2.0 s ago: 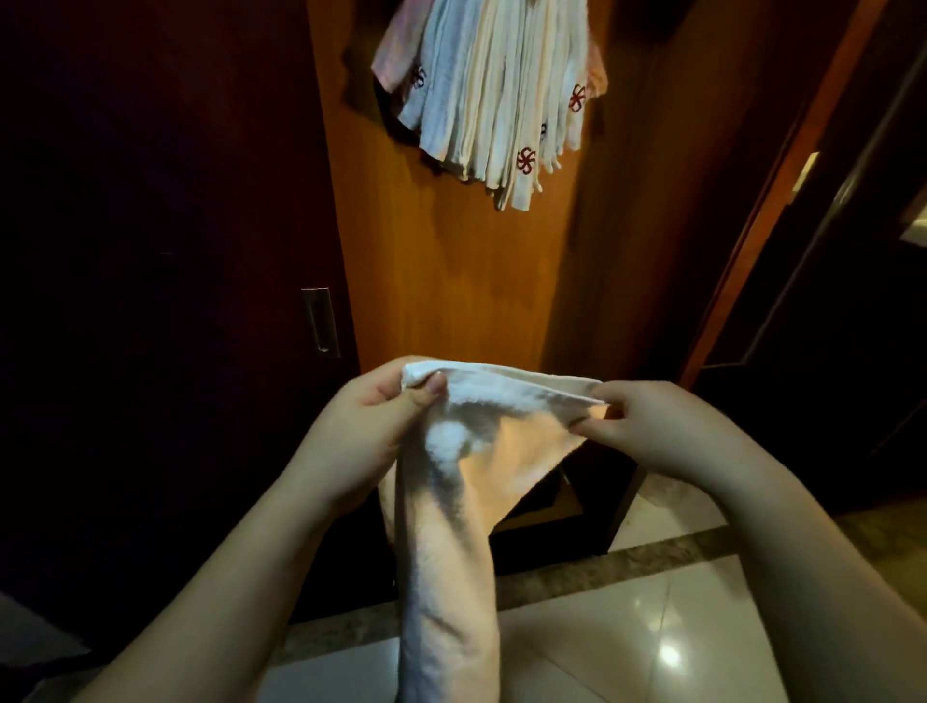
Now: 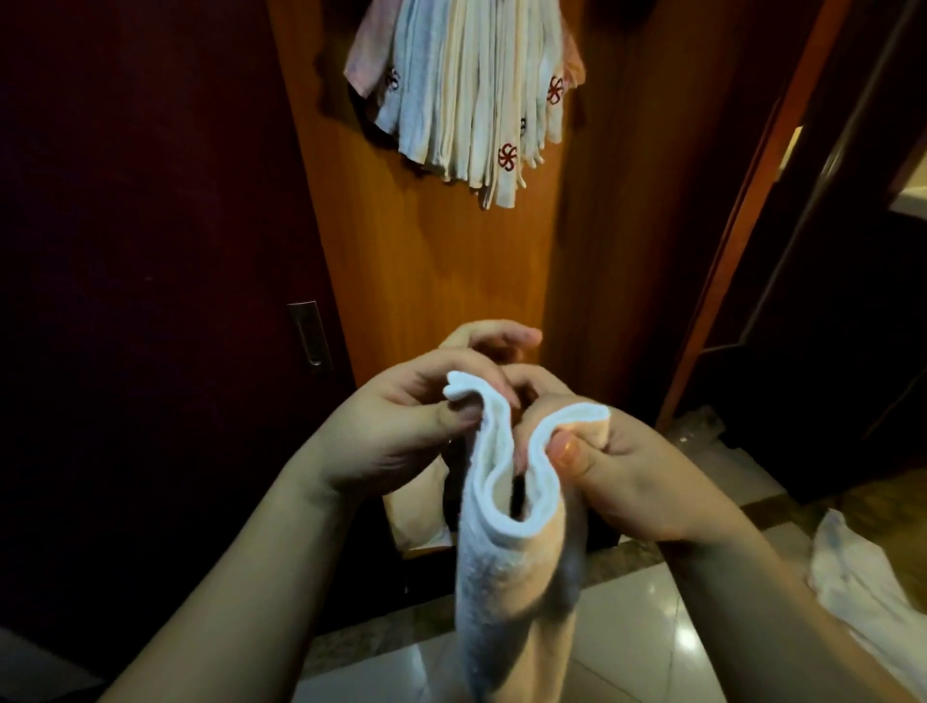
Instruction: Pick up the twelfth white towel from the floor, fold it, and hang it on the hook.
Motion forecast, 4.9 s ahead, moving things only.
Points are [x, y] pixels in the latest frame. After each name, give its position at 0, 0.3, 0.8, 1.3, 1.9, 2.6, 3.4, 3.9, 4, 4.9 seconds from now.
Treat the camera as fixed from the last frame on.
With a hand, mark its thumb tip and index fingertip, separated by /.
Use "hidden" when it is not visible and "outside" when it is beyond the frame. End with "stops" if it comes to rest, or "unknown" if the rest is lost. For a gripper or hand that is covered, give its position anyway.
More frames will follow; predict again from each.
white towel with purple flower: [514, 602] [493, 544] [534, 555] [529, 562] [465, 441] [470, 401] [489, 410] [492, 418] [491, 419] [522, 494]
left hand: [509, 392]/[528, 383] [537, 395]/[515, 306] [506, 413]/[497, 383] [519, 418]/[507, 382] [461, 253]/[481, 256] [430, 178]/[459, 188] [458, 171]/[478, 175] [466, 152]/[475, 167] [460, 148]/[469, 161] [444, 262]/[432, 271]
right hand: [527, 409]/[492, 448] [535, 418]/[491, 432] [541, 390]/[504, 379] [541, 433]/[561, 388] [506, 415]/[485, 414] [546, 389]/[515, 403] [537, 429]/[561, 397] [531, 441]/[510, 431] [538, 438]/[514, 431] [557, 529]/[512, 510]

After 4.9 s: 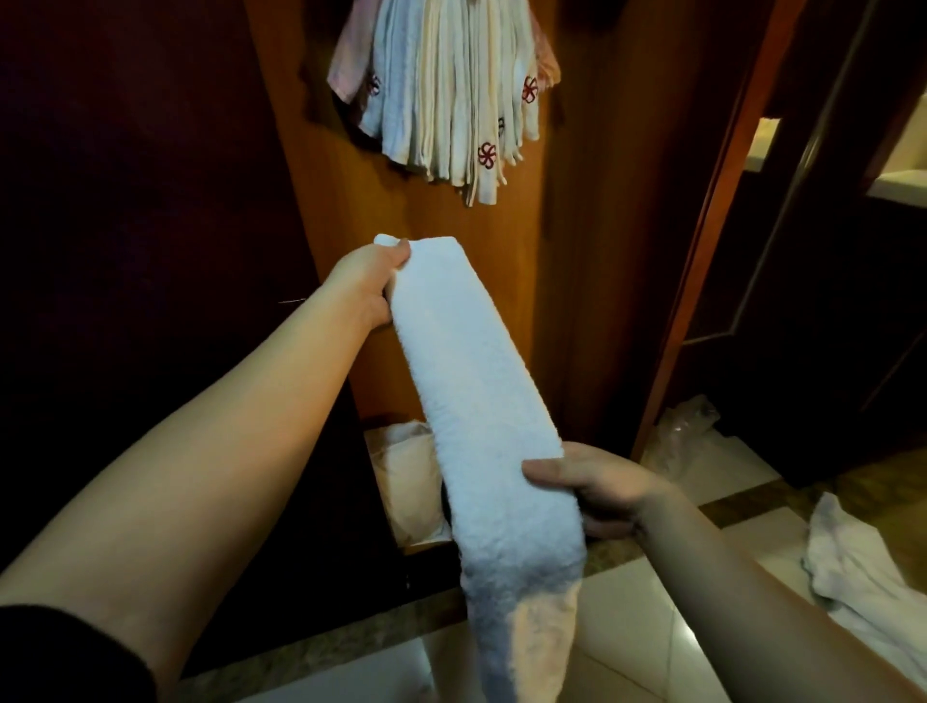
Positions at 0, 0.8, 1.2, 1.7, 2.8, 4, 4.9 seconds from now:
white towel with purple flower: [495, 464] [499, 403] [540, 280] [550, 224] [550, 246] [572, 284] [545, 196]
left hand: [420, 252]/[409, 262] [428, 342]/[430, 372] [509, 355]/[485, 320] [461, 361]/[468, 349] [312, 317]/[297, 298] [417, 464]/[423, 440] [449, 373]/[464, 377]
right hand: [522, 488]/[486, 478] [516, 339]/[478, 343] [541, 256]/[550, 249] [565, 179]/[569, 180] [675, 204]/[669, 212] [667, 215]/[663, 224] [590, 120]/[580, 157]

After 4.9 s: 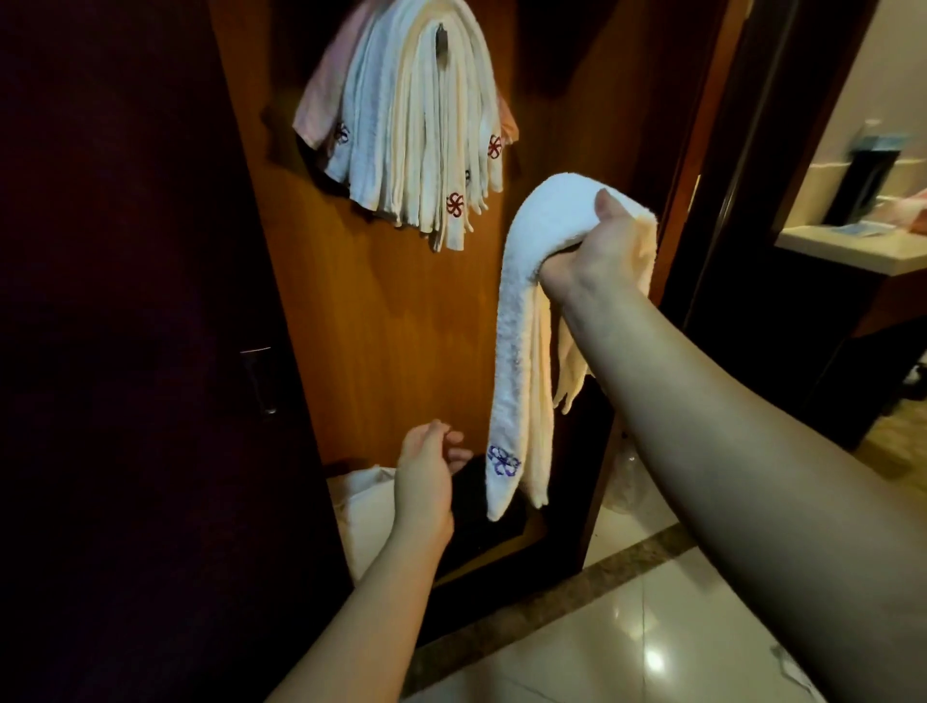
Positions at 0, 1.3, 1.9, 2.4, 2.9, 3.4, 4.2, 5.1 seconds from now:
white towel with purple flower: [533, 254] [589, 49] outside outside outside stops
left hand: [438, 427]/[451, 429] [461, 111]/[477, 109] outside outside outside outside/[348, 14] outside [367, 35]/[380, 50]
right hand: [577, 189]/[564, 219] [564, 90]/[544, 128] outside outside outside/[468, 18] [505, 8]/[489, 24] outside/[466, 16] [486, 27]/[471, 44]

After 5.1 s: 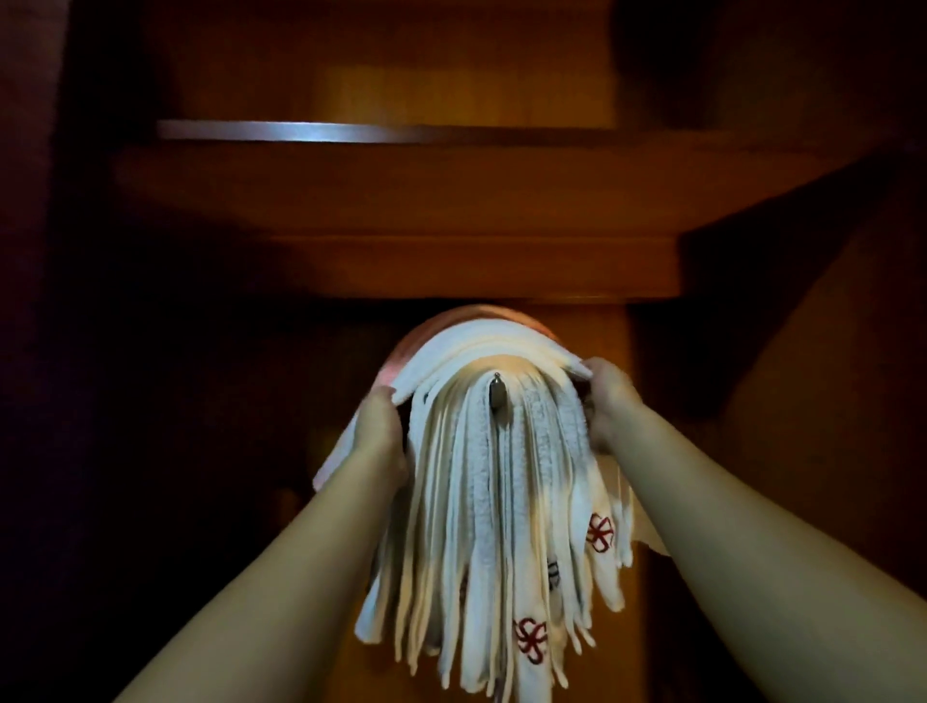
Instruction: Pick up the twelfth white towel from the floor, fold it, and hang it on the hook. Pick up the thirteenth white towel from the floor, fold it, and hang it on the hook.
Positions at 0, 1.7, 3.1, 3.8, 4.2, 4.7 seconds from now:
left hand: [401, 388]/[425, 399] outside unknown
right hand: [577, 365]/[557, 383] outside unknown

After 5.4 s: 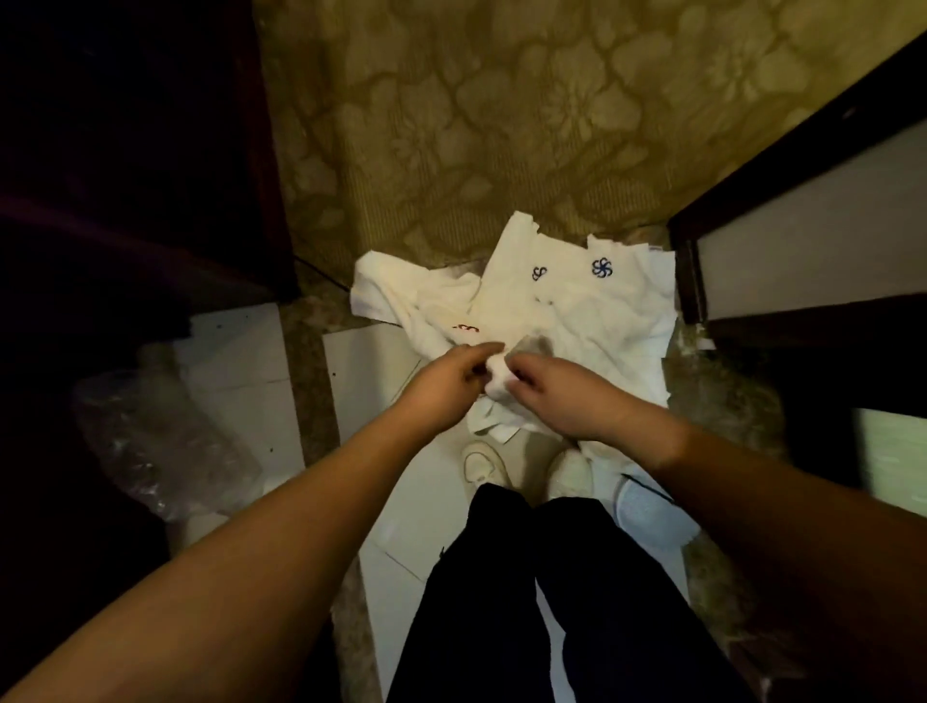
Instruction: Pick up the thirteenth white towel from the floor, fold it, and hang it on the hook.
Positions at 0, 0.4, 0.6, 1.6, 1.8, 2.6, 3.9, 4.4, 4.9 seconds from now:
white towel with red flower: [442, 319] [499, 337] [564, 369] hidden outside outside hidden hidden hidden
left hand: [482, 374]/[500, 344] [546, 281]/[500, 292] unknown
right hand: [505, 379]/[507, 382] [628, 242]/[610, 233] unknown

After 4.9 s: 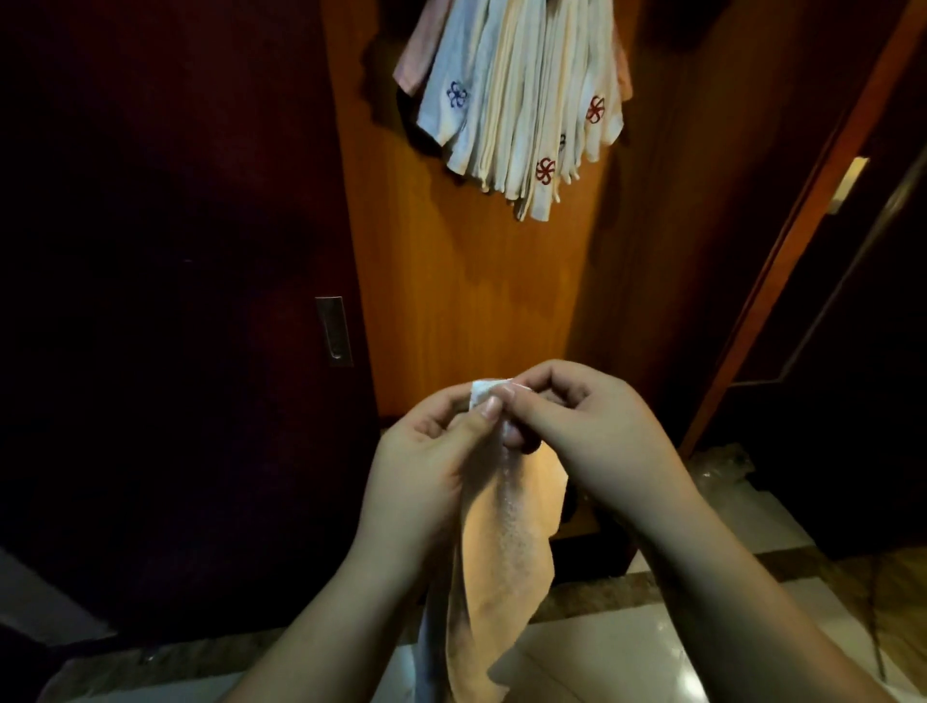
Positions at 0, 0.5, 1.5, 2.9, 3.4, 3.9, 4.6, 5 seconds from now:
white towel with red flower: [500, 558] [472, 530] [546, 481] hidden hidden [571, 458] [606, 472] [600, 486]
left hand: [495, 405]/[516, 390] [408, 390]/[423, 381] [431, 317]/[446, 308] unknown
right hand: [501, 378]/[494, 394] [579, 465]/[588, 475] [693, 314]/[690, 306] unknown

